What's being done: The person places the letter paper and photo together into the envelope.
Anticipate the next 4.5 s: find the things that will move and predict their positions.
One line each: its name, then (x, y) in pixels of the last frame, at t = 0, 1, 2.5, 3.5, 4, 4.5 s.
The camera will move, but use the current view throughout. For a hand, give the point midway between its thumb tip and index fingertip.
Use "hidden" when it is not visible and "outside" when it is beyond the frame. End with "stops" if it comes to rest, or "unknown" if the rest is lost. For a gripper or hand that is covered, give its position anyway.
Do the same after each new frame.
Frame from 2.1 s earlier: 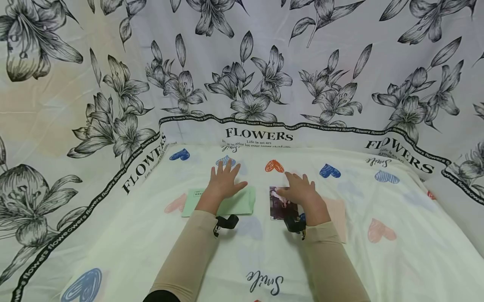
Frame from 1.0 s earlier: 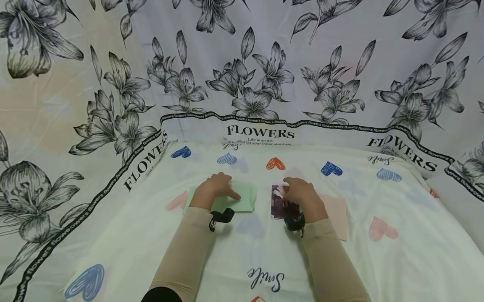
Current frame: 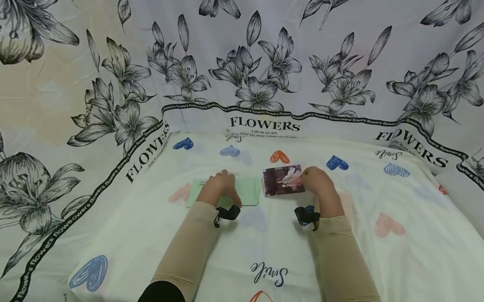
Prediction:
dark purple photo: (284, 180) (276, 183) (275, 189) (274, 191) (274, 191) (267, 191)
right hand: (298, 177) (291, 186) (287, 189) (289, 186) (282, 185) (275, 184)

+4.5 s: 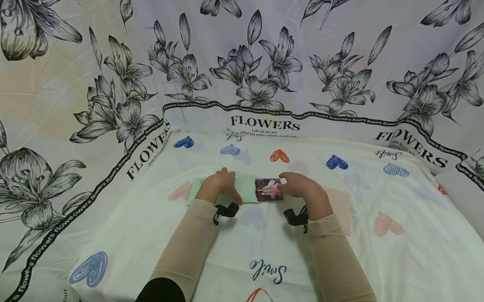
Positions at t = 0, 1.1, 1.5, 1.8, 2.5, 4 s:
right hand: (275, 183) (279, 196) (277, 196) (277, 197) (275, 197) (272, 200)

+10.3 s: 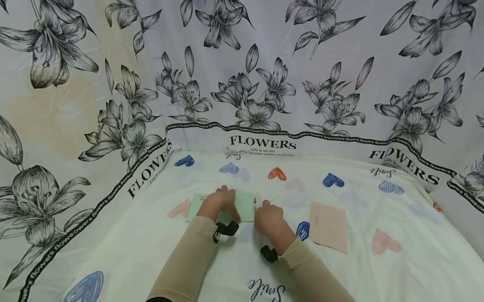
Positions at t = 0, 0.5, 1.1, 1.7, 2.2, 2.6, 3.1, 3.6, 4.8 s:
pink letter paper: (328, 226) (328, 226) (328, 226) (328, 226) (324, 225) (306, 216) (285, 203) (278, 200) (274, 200)
right hand: (256, 222) (251, 222) (277, 203) (304, 202) (315, 209) (312, 200) (300, 199) (292, 199) (285, 192)

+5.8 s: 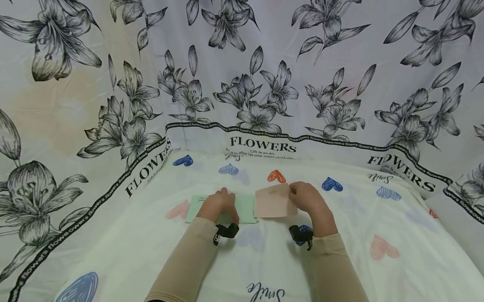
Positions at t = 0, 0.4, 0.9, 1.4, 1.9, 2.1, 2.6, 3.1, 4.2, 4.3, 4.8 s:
light green envelope: (222, 209) (221, 208) (222, 207) (222, 207) (223, 206) (224, 207) (228, 207) (229, 207) (228, 208) (229, 208) (232, 211)
pink letter paper: (275, 201) (273, 202) (271, 202) (272, 207) (267, 205) (265, 205) (266, 206) (262, 206) hidden hidden hidden
left hand: (230, 213) (231, 211) (231, 208) (232, 208) (233, 208) (234, 208) (237, 210) (237, 211) (238, 212) (239, 211) (249, 211)
right hand: (284, 196) (282, 196) (282, 201) (282, 208) (272, 205) (267, 206) (264, 205) (258, 202) (246, 199) (250, 198) (270, 190)

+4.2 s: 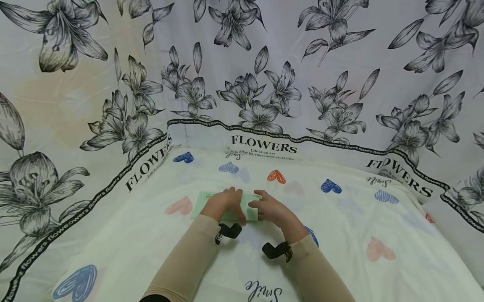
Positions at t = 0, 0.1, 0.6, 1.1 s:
left hand: (238, 210) (239, 210) (249, 210) (242, 214)
right hand: (247, 198) (250, 197) (271, 190) (273, 194)

